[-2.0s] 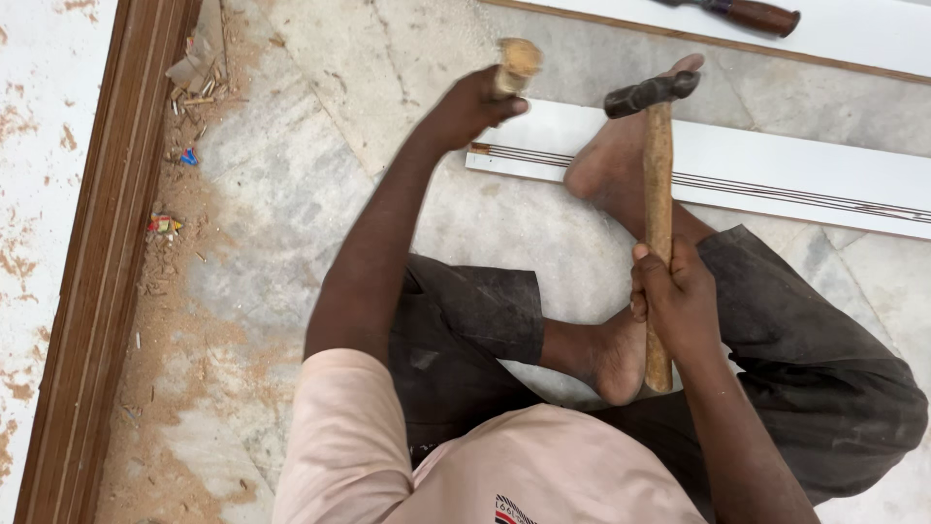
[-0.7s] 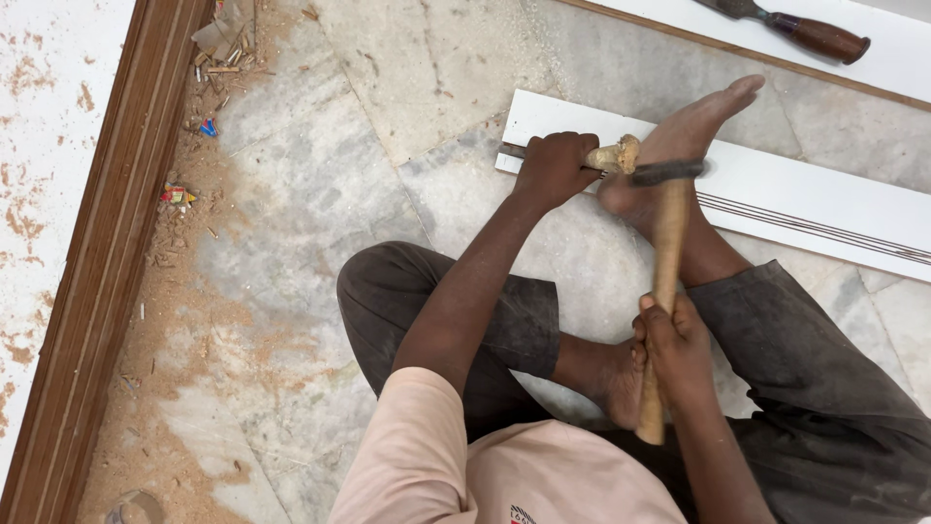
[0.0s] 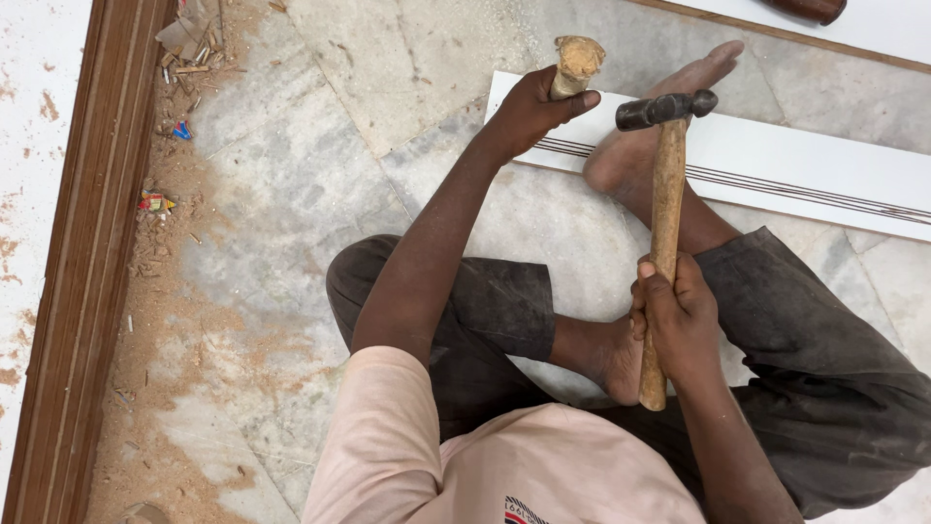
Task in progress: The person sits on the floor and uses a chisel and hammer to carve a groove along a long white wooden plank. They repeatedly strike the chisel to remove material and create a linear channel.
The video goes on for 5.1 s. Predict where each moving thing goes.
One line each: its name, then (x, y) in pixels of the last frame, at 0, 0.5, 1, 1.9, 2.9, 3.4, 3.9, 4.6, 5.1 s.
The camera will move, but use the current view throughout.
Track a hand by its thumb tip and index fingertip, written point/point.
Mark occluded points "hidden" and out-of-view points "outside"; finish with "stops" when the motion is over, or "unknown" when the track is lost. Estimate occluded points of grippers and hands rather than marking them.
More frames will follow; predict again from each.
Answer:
ball-peen hammer with wooden handle: (665, 230) (662, 231) (716, 181) (778, 161) (666, 216) (654, 218) (895, 272) (684, 200) (661, 239)
chisel with pale mushroomed handle: (561, 90) (566, 94) (561, 98) (550, 105) (546, 81) (557, 98) (554, 104) (560, 119) (564, 133)
left hand: (598, 100)/(585, 99) (599, 107)/(585, 102) (594, 113)/(584, 103) (579, 122)/(572, 108) (578, 92)/(564, 91) (586, 114)/(579, 101) (585, 118)/(580, 100) (581, 137)/(581, 112) (589, 154)/(584, 126)
right hand: (647, 266)/(640, 270) (643, 265)/(639, 272) (679, 237)/(685, 240) (696, 215)/(707, 207) (646, 249)/(648, 267) (634, 256)/(633, 266) (798, 285)/(766, 288) (665, 253)/(676, 228) (643, 272)/(641, 273)

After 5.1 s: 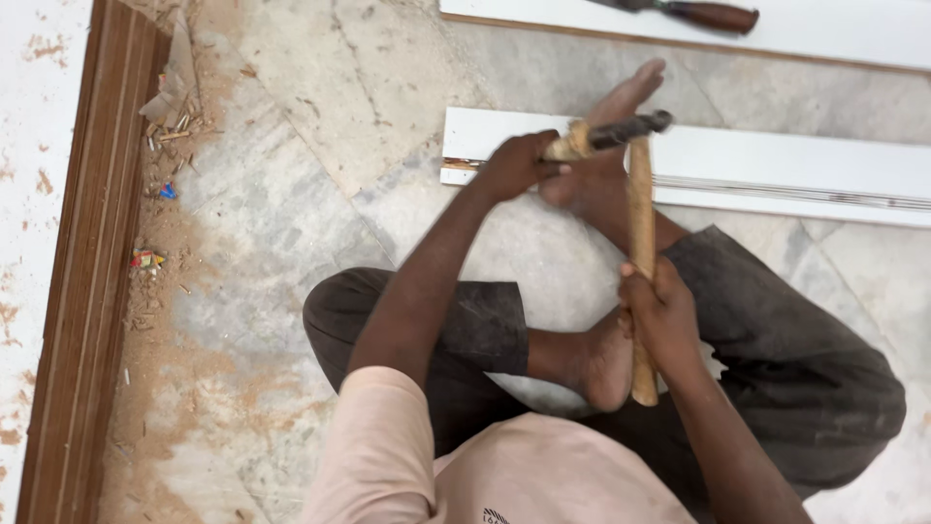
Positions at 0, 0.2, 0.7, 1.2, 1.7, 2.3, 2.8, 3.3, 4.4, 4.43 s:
ball-peen hammer with wooden handle: (642, 245) (653, 252) (632, 262) (684, 209) (636, 214) (661, 195) (687, 182) (628, 213) (676, 195) (675, 195)
chisel with pale mushroomed handle: (544, 151) (554, 150) (547, 147) (522, 113) (540, 145) (538, 141) (545, 131) (525, 142) (565, 134) (565, 133)
left hand: (569, 170)/(562, 144) (579, 163)/(568, 141) (573, 161)/(564, 143) (525, 117)/(535, 87) (561, 158)/(558, 141) (554, 150)/(554, 131) (560, 144)/(557, 126) (544, 151)/(540, 133) (581, 143)/(576, 122) (581, 143)/(576, 122)
right hand: (628, 278)/(626, 278) (635, 287)/(632, 284) (621, 296)/(626, 312) (658, 242)/(657, 253) (615, 245)/(614, 253) (639, 225)/(632, 235) (655, 222)/(652, 226) (614, 244)/(611, 253) (654, 228)/(650, 236) (653, 228)/(650, 236)

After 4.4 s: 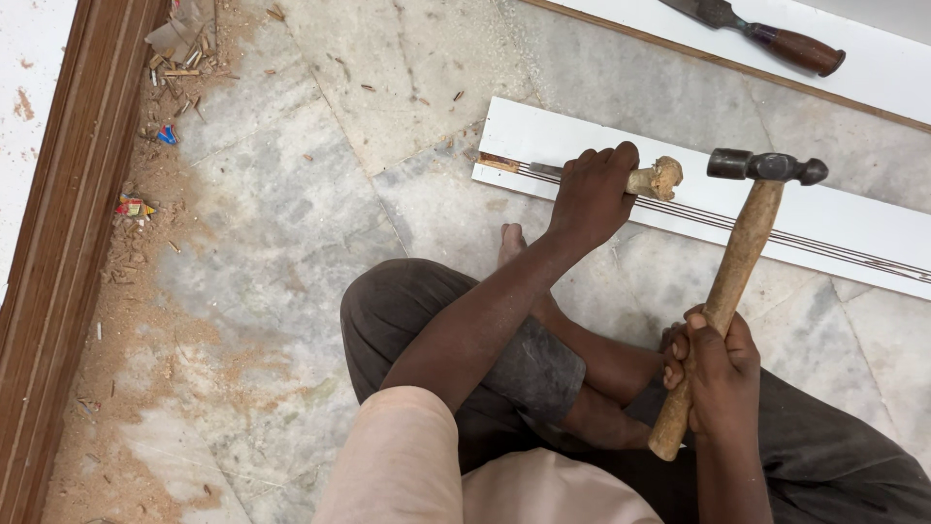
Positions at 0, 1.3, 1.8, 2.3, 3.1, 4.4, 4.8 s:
ball-peen hammer with wooden handle: (727, 284) (720, 262) (770, 251) (703, 271) (660, 306) (660, 271) (636, 232)
chisel with pale mushroomed handle: (611, 179) (603, 154) (595, 157) (594, 162) (551, 176) (537, 115) (535, 127)
left hand: (626, 192)/(627, 171) (625, 161)/(618, 144) (614, 164)/(607, 144) (617, 170)/(612, 153) (571, 180)/(575, 164) (574, 119)/(569, 121) (574, 131)/(568, 134)
right hand: (697, 313)/(689, 318) (692, 295)/(695, 306) (737, 302)/(736, 308) (670, 299)/(671, 308) (644, 318)/(638, 329) (637, 295)/(634, 308) (629, 258)/(650, 262)

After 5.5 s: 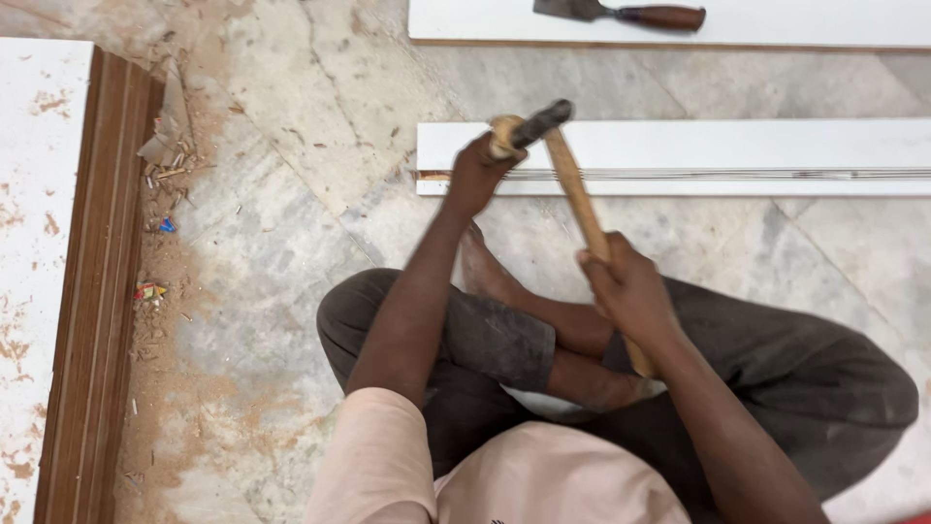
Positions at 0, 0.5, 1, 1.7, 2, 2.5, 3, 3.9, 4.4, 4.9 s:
ball-peen hammer with wooden handle: (591, 230) (646, 247) (637, 241) (631, 240) (631, 241) (635, 220) (666, 164) (615, 214) (622, 235) (617, 223)
chisel with pale mushroomed handle: (492, 153) (423, 108) (504, 130) (520, 118) (519, 119) (516, 134) (504, 140) (487, 129) (484, 121) (486, 129)
left hand: (525, 160)/(517, 148) (453, 108)/(442, 103) (537, 130)/(530, 131) (554, 128)/(536, 123) (553, 127)/(537, 124) (545, 142)/(537, 134) (535, 143)/(528, 136) (508, 131)/(508, 123) (513, 125)/(506, 129) (516, 135)/(507, 136)
right hand: (581, 254)/(592, 263) (631, 264)/(632, 278) (623, 266)/(624, 280) (617, 265)/(621, 280) (616, 266)/(622, 280) (620, 253)/(626, 265) (651, 209)/(659, 221) (600, 248)/(607, 262) (610, 258)/(612, 274) (602, 252)/(607, 266)

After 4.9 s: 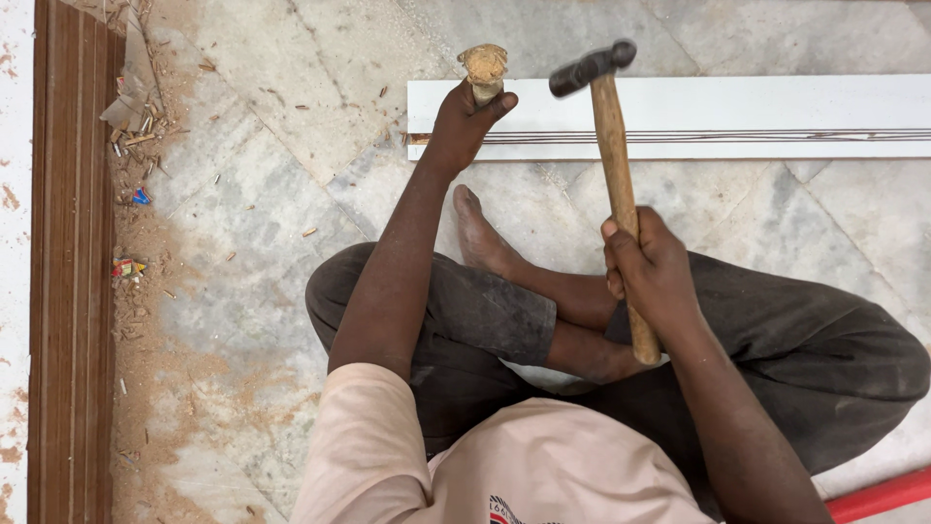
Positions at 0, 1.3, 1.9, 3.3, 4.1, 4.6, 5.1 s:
ball-peen hammer with wooden handle: (621, 192) (606, 178) (570, 185) (638, 210) (653, 209) (627, 215) (658, 195)
chisel with pale mushroomed handle: (482, 93) (478, 103) (482, 109) (532, 128) (518, 129) (460, 126) (507, 132)
left hand: (513, 98)/(505, 100) (509, 106)/(501, 109) (515, 116)/(511, 107) (562, 139)/(548, 119) (544, 141)/(537, 130) (485, 129)/(476, 117) (537, 141)/(527, 131)
right hand: (605, 223)/(610, 238) (595, 228)/(599, 237) (569, 211)/(591, 204) (624, 234)/(626, 249) (632, 231)/(630, 244) (613, 238)/(611, 248) (641, 226)/(633, 236)

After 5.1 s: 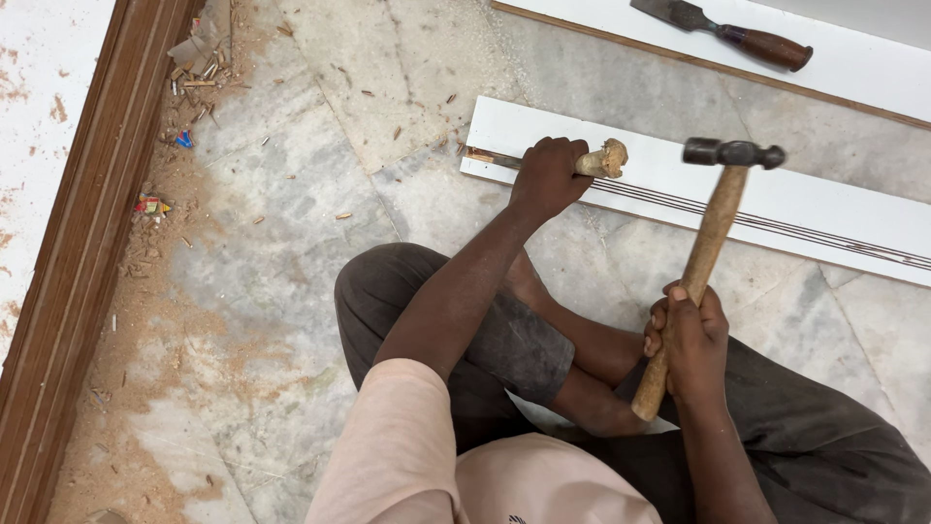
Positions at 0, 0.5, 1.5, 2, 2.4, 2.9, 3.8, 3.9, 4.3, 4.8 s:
ball-peen hammer with wooden handle: (701, 262) (658, 273) (723, 272) (712, 273) (714, 275) (718, 219) (916, 256) (656, 234) (713, 210) (673, 251)
chisel with pale mushroomed handle: (560, 163) (544, 165) (620, 195) (619, 186) (623, 172) (582, 111) (574, 126) (573, 129) (575, 130) (579, 147)
left hand: (586, 179)/(579, 167) (568, 183)/(564, 171) (637, 213)/(633, 200) (637, 203)/(634, 191) (649, 186)/(639, 174) (611, 125)/(606, 107) (604, 140)/(601, 120) (604, 146)/(599, 116) (600, 149)/(600, 125) (601, 165)/(602, 130)
right hand: (679, 287)/(667, 294) (635, 293)/(631, 307) (705, 284)/(690, 292) (694, 284)/(683, 294) (694, 287)/(684, 297) (689, 260)/(686, 269) (734, 285)/(757, 261) (663, 257)/(666, 268) (676, 241)/(689, 232) (658, 268)/(655, 281)

